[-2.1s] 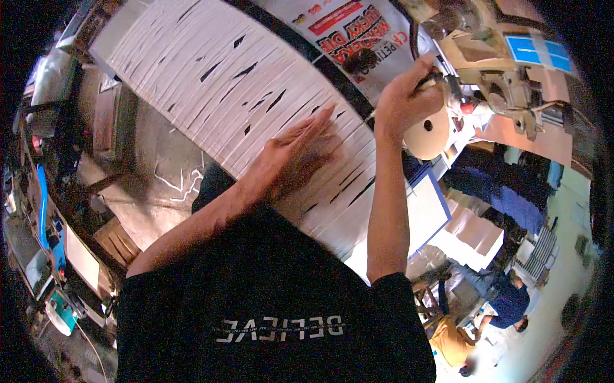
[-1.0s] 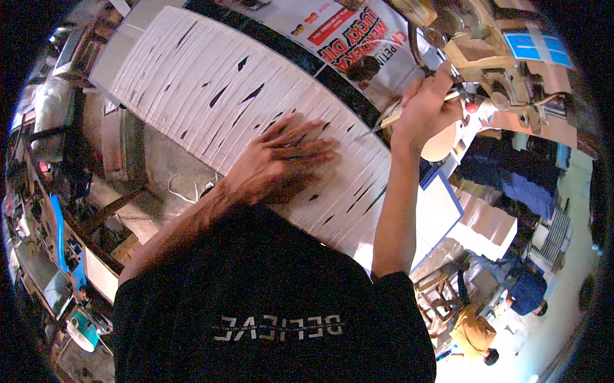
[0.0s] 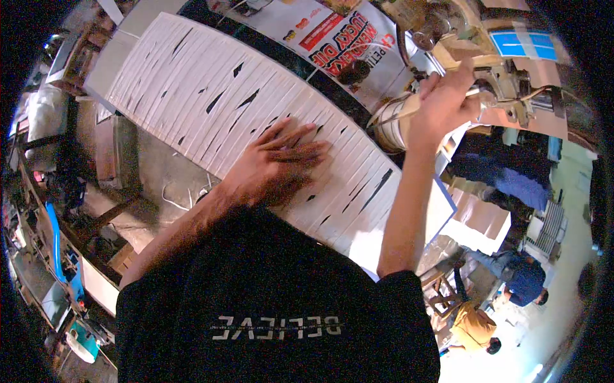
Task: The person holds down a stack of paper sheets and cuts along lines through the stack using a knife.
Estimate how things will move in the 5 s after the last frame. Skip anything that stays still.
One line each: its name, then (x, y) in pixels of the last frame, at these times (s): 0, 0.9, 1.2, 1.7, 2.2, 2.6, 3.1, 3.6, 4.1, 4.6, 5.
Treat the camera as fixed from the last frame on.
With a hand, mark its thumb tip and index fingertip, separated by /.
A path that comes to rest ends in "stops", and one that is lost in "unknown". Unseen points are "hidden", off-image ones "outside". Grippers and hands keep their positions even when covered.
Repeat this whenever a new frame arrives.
knife with a pale wooden handle: (408, 110) (382, 114) (374, 119) (370, 116) (371, 109) (395, 103) (377, 106) (361, 100) (366, 100) (362, 95) (362, 95)
left hand: (308, 176)/(322, 157) (309, 178)/(317, 161) (313, 177)/(314, 161) (309, 177)/(315, 162) (307, 177)/(317, 161) (310, 176)/(317, 162) (304, 169)/(313, 160) (305, 168)/(313, 158) (300, 158)/(305, 143) stops
right hand: (466, 61)/(446, 87) (436, 61)/(419, 93) (421, 59)/(405, 82) (414, 59)/(399, 86) (410, 55)/(395, 72) (442, 62)/(430, 69) (422, 56)/(414, 68) (397, 48)/(387, 61) (417, 43)/(402, 80) (410, 40)/(397, 74) (411, 37)/(397, 72)

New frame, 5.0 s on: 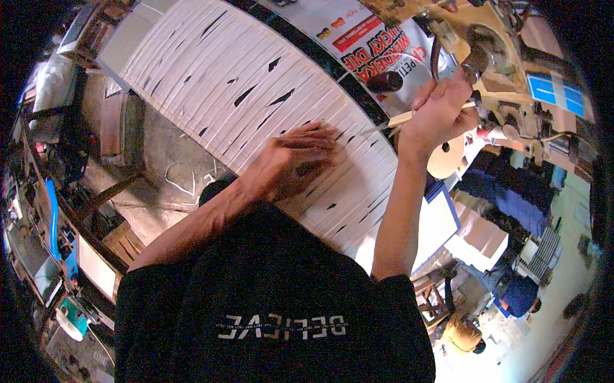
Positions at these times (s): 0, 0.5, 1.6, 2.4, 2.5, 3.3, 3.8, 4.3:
knife with a pale wooden handle: (404, 118) (402, 113) (403, 112) (392, 103) (392, 103) (396, 98) (390, 96) (375, 95)
left hand: (324, 169)/(335, 155) (325, 168)/(336, 153) (317, 163)/(332, 149) (318, 169)/(331, 149) (317, 170)/(332, 149) (302, 147)/(323, 129) (306, 155)/(325, 131) (309, 155)/(323, 129)
right hand: (462, 71)/(442, 102) (455, 66)/(436, 90) (467, 72)/(440, 88) (448, 51)/(425, 71) (447, 50)/(422, 64) (458, 51)/(439, 82) (447, 43)/(430, 83) (425, 36)/(408, 48)

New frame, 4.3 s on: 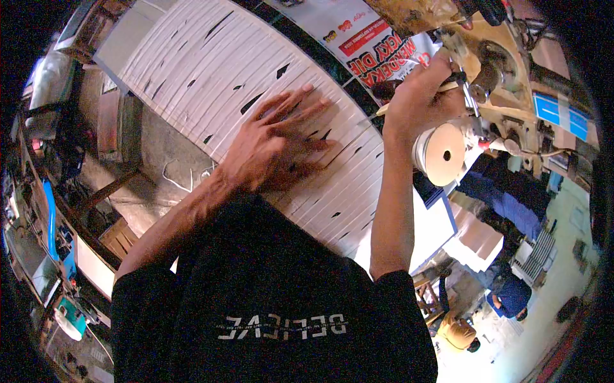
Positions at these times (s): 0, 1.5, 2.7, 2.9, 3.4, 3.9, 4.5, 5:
knife with a pale wooden handle: (386, 109) (387, 89) (385, 90) (378, 88) (444, 77) (381, 84) (397, 71) (369, 73)
left hand: (319, 169)/(334, 143) (311, 146)/(323, 136) (309, 145)/(313, 134) (308, 141)/(315, 129) (306, 142)/(314, 134) (302, 133)/(311, 120) (300, 136)/(309, 120) (279, 134)/(296, 118)
right hand: (441, 54)/(422, 64) (434, 40)/(420, 52) (444, 39)/(427, 70) (437, 32)/(412, 51) (503, 55)/(487, 58) (435, 31)/(425, 61) (455, 24)/(435, 41) (423, 18)/(415, 48)

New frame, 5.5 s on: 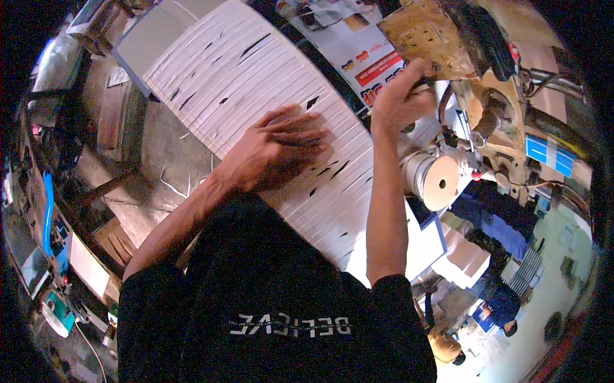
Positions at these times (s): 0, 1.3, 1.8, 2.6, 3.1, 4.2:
knife with a pale wooden handle: (377, 110) (373, 103) (391, 99) (383, 99) (372, 101) (370, 90)
left hand: (306, 163)/(321, 148) (305, 157)/(313, 149) (299, 153)/(316, 142) (290, 142)/(310, 123) (296, 141)/(315, 123) (299, 143)/(313, 129)
right hand: (425, 59)/(413, 65) (422, 52)/(403, 68) (459, 64)/(438, 81) (446, 58)/(429, 82) (434, 56)/(419, 84) (414, 38)/(401, 50)

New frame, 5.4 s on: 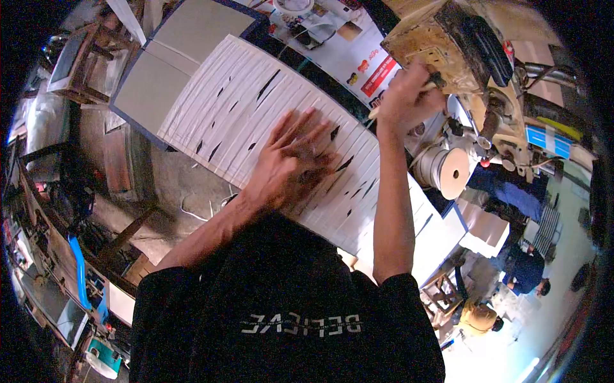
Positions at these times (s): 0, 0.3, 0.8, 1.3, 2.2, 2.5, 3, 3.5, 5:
knife with a pale wooden handle: (378, 112) (383, 109) (393, 117) (390, 112) (391, 111) (391, 110) (391, 110) (389, 110) (378, 111)
left hand: (329, 170)/(334, 157) (323, 170)/(332, 154) (317, 181)/(340, 156) unknown
right hand: (415, 58)/(406, 62) (426, 62)/(422, 69) (447, 70)/(430, 91) (438, 62)/(422, 81) (441, 60)/(422, 78) (438, 57)/(423, 82) (439, 57)/(425, 75) (437, 58)/(420, 67) (426, 55)/(413, 84)

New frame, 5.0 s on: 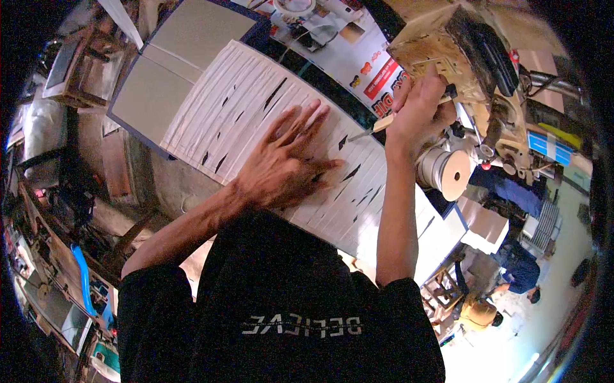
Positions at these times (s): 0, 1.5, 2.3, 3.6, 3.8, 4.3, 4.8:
knife with a pale wooden handle: (386, 123) (368, 143) (406, 145) (376, 113) (370, 112) (370, 108) (393, 104)
left hand: (325, 181)/(339, 160) (323, 195)/(349, 156) (290, 197)/(320, 157) (298, 203)/(318, 157) (299, 202)/(317, 155) (299, 204)/(318, 158) (294, 197)/(317, 161)
right hand: (435, 66)/(421, 96) (353, 147)/(373, 142) (467, 133)/(451, 111) (418, 72)/(415, 69) (405, 61)/(411, 58) (414, 65)/(416, 60) (465, 82)/(448, 85)

